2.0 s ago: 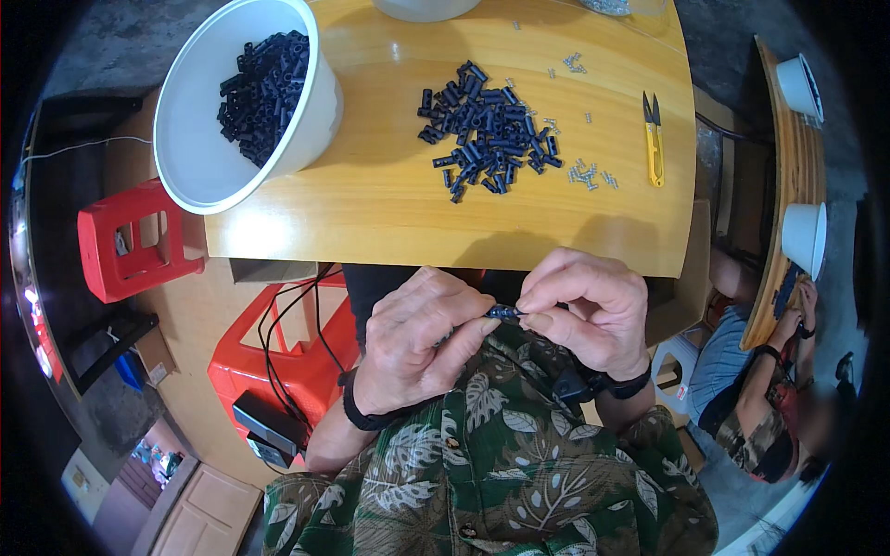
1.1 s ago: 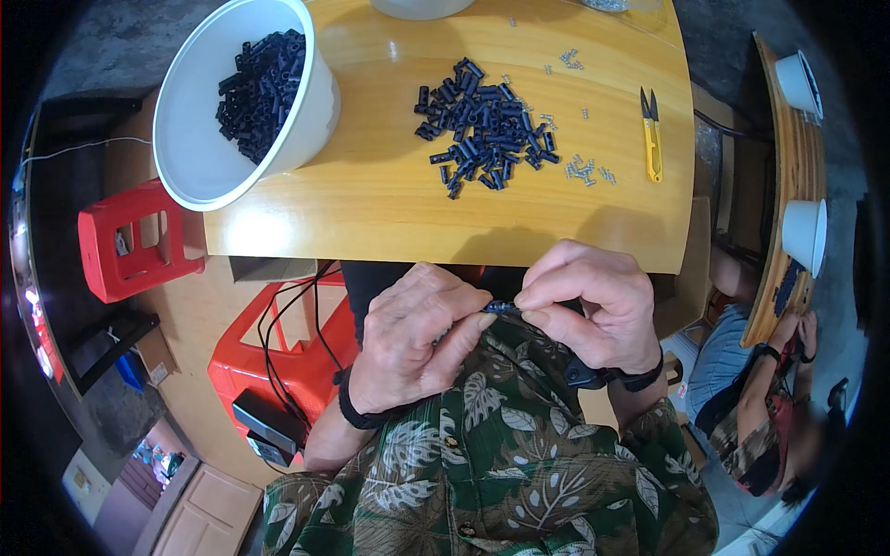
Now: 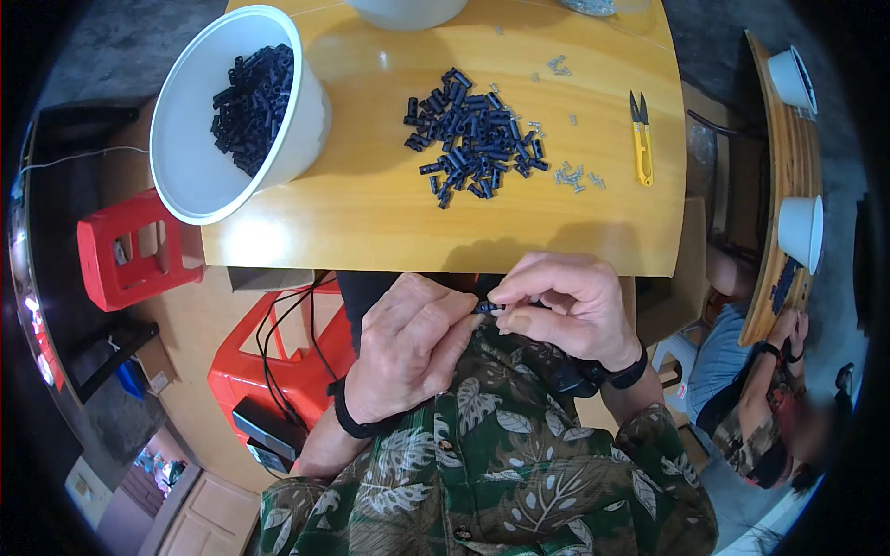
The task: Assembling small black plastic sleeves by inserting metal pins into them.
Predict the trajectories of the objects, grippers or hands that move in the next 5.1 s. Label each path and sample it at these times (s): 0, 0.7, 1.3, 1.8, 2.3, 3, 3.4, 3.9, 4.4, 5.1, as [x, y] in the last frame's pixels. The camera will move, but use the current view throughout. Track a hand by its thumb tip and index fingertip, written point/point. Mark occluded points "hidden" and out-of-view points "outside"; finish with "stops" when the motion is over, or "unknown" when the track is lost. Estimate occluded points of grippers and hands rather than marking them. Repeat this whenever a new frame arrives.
right hand: [504, 319]/[499, 305] [509, 313]/[506, 303] [488, 316]/[487, 313] [498, 305]/[501, 295] [502, 302]/[504, 303] [507, 312]/[505, 304] [500, 316]/[504, 310] [494, 309]/[493, 309] stops

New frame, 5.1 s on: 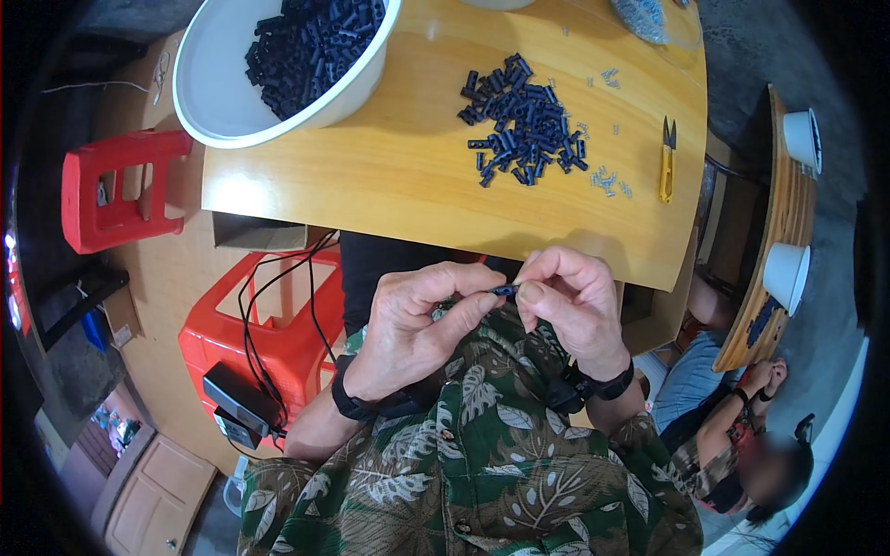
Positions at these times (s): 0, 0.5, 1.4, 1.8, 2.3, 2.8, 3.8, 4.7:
black plastic sleeve with insert: [505, 291] [504, 279] [516, 228] [523, 251] [521, 299] hidden hidden hidden
left hand: [492, 305]/[496, 285] [492, 292]/[496, 276] [506, 241]/[509, 215] [513, 266]/[516, 242] [508, 309]/[523, 282] [502, 312]/[511, 288] [222, 258]/[237, 236] [487, 176]/[488, 157]
right hand: [526, 287]/[518, 288] [520, 276]/[517, 277] [530, 226]/[530, 225] [552, 245]/[532, 236] [515, 318]/[501, 283] [499, 313]/[466, 276] [556, 216]/[554, 211] [468, 527]/outside

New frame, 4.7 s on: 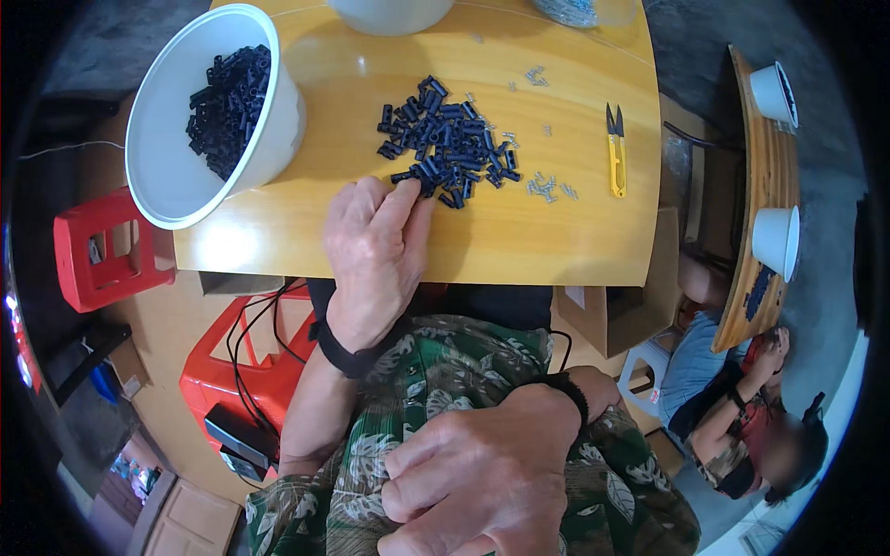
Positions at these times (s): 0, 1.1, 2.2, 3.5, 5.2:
black plastic sleeve: hidden hidden [482, 252] [439, 291] [440, 316]
left hand: [418, 203]/[414, 185] [408, 237]/[403, 223] [409, 262]/[403, 247] [431, 306]/[431, 289] [428, 328]/[424, 309]
right hand: [390, 544]/outside [467, 215]/[470, 203] [485, 251]/[479, 234] [522, 244]/[526, 237] [458, 322]/[466, 306]

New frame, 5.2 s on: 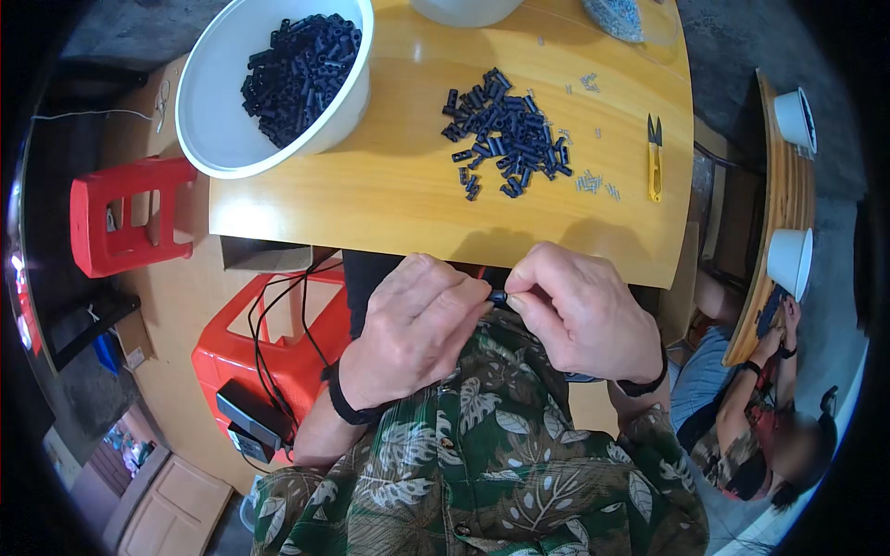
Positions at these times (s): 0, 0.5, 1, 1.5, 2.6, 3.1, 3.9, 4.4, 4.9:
black plastic sleeve: [496, 296] [496, 317] [487, 310] [477, 277] [449, 254] [457, 261] [499, 295] [503, 301] [505, 304]
small black plastic plunger: hidden hidden hidden hidden hidden [505, 185] [523, 301] stops
left hand: [481, 308]/[484, 287] [492, 326]/[486, 314] [485, 321]/[480, 310] [470, 287]/[468, 274] [444, 265]/[438, 257] [452, 270]/[446, 261] [489, 305]/[489, 290] [492, 311]/[494, 292] [490, 315]/[493, 296]
right hand: [513, 303]/[524, 287] [504, 316]/[509, 307] [497, 309]/[494, 303] [482, 273]/[487, 265] [473, 176]/[480, 173] [508, 194]/[512, 184] [532, 308]/[531, 289] [532, 313]/[534, 294] [532, 315]/[532, 299]

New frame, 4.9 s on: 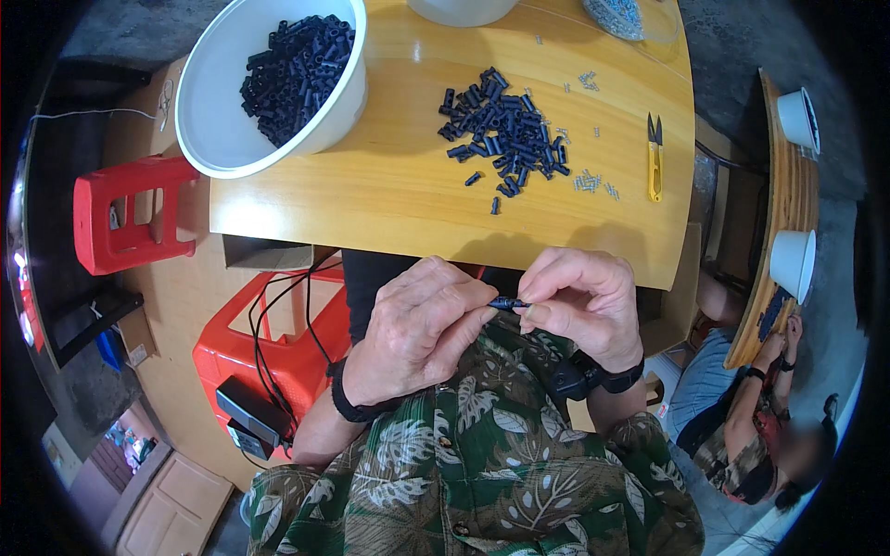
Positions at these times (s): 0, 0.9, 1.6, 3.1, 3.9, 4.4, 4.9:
right hand: [528, 314]/[528, 299] [529, 316]/[534, 305] [535, 316]/[538, 305] [531, 326]/[534, 316] [528, 306]/[524, 297] [528, 294]/[524, 289] [527, 294]/[525, 291]

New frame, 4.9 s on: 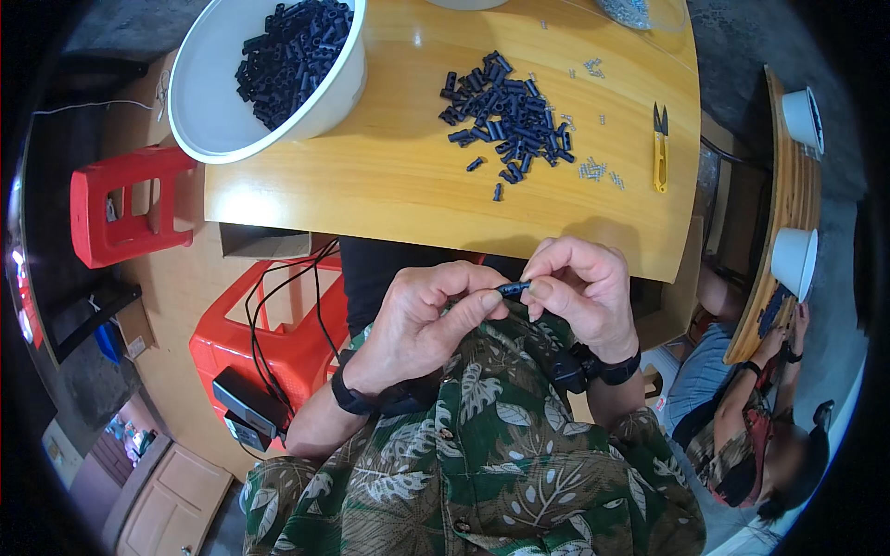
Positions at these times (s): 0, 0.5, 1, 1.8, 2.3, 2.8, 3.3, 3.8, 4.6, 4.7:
black plastic sleeve: [509, 289] [508, 289] [503, 293] [515, 309] [510, 301] [511, 303] [510, 301] [507, 299] [497, 235] [496, 233]
left hand: [493, 300]/[505, 292] [492, 292]/[510, 287] [494, 304]/[502, 278] [504, 323]/[508, 300] [499, 317]/[504, 294] [495, 317]/[503, 291] [495, 311]/[502, 287] [489, 313]/[498, 290] [479, 249]/[482, 229] [482, 248]/[484, 228]
right hand: [531, 284]/[529, 281] [530, 285]/[529, 282] [525, 290]/[524, 287] [526, 309]/[529, 302] [520, 302]/[521, 297] [526, 307]/[528, 296] [527, 301]/[524, 297] [523, 302]/[524, 294] [512, 238]/[510, 232] [513, 235]/[511, 229]

